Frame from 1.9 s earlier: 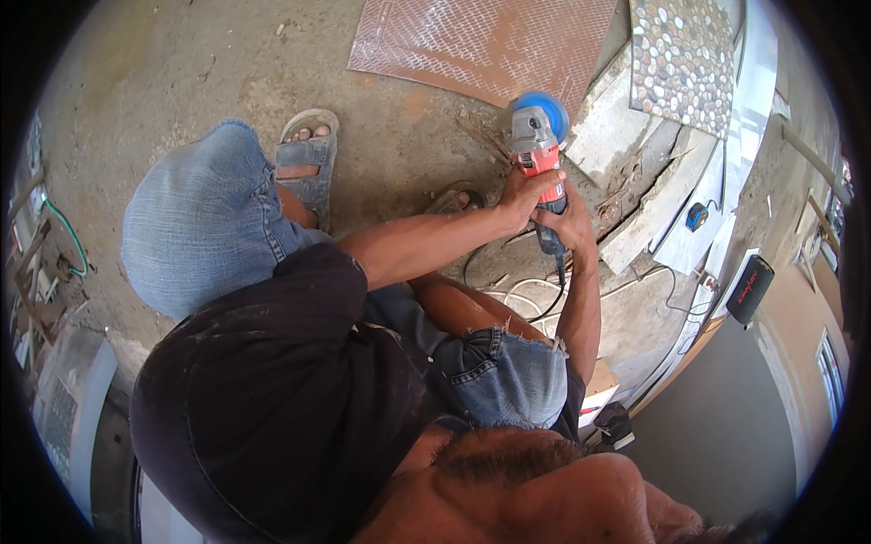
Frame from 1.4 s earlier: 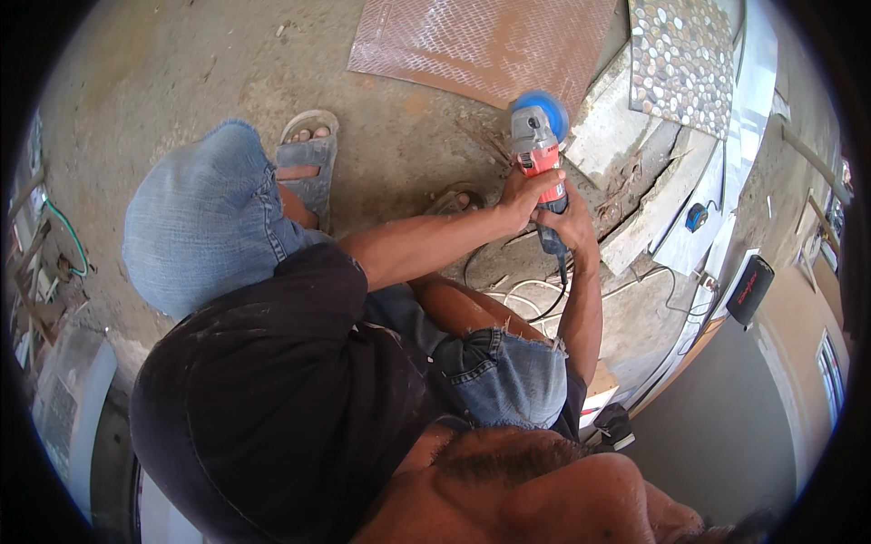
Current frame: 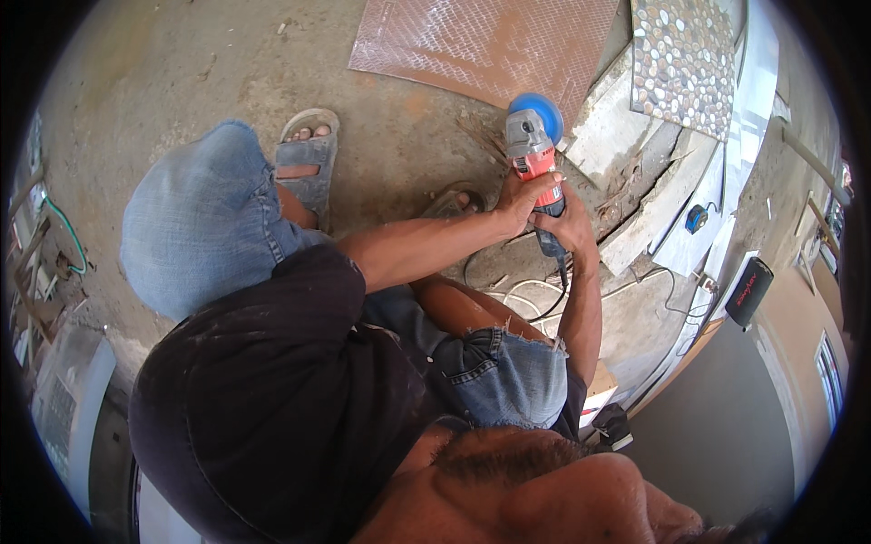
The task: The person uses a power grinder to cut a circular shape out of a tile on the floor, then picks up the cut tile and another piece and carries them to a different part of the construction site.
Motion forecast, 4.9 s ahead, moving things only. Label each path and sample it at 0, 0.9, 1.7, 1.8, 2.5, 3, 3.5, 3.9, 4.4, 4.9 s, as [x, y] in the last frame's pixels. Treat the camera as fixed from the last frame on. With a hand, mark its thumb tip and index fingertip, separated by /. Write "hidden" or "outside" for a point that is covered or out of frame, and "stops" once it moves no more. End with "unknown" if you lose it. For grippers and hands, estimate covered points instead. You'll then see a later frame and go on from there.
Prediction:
red angle grinder with blue disc: [538, 169] [539, 168] [558, 186] [556, 182] [542, 163] stops
left hand: [556, 178]/[549, 166] [560, 176]/[548, 162] [576, 203]/[562, 175] [574, 200]/[561, 174] [564, 176]/[555, 161] [563, 176]/[556, 163] [560, 178]/[555, 164] [567, 174]/[559, 158] stops
right hand: [533, 218]/[544, 185] [535, 215]/[541, 185] [533, 228]/[563, 197] [534, 224]/[562, 191] [530, 209]/[556, 163] stops

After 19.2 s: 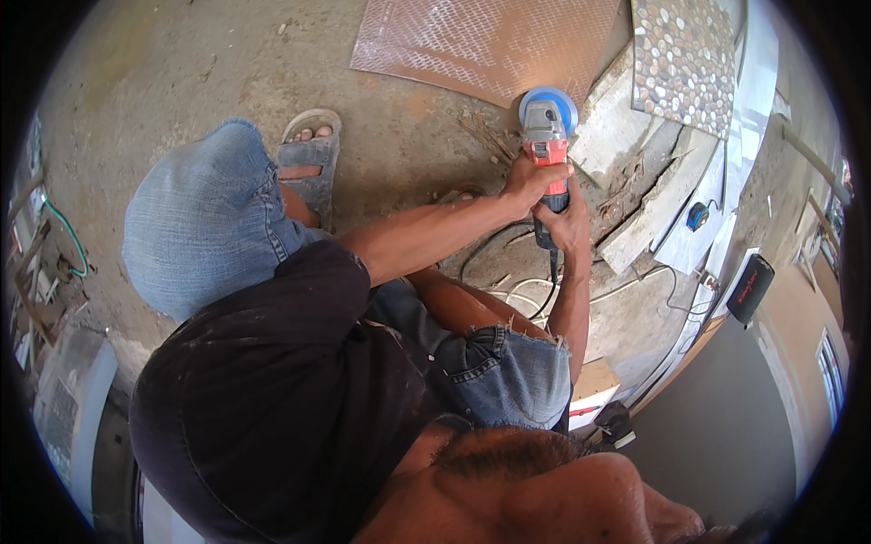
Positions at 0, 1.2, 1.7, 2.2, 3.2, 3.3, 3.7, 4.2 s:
right hand: [537, 205]/[563, 164] [534, 210]/[555, 180] [532, 209]/[554, 179] [534, 208]/[556, 178] [536, 207]/[555, 180] [535, 208]/[555, 180] [534, 204]/[554, 172] [536, 209]/[557, 180]

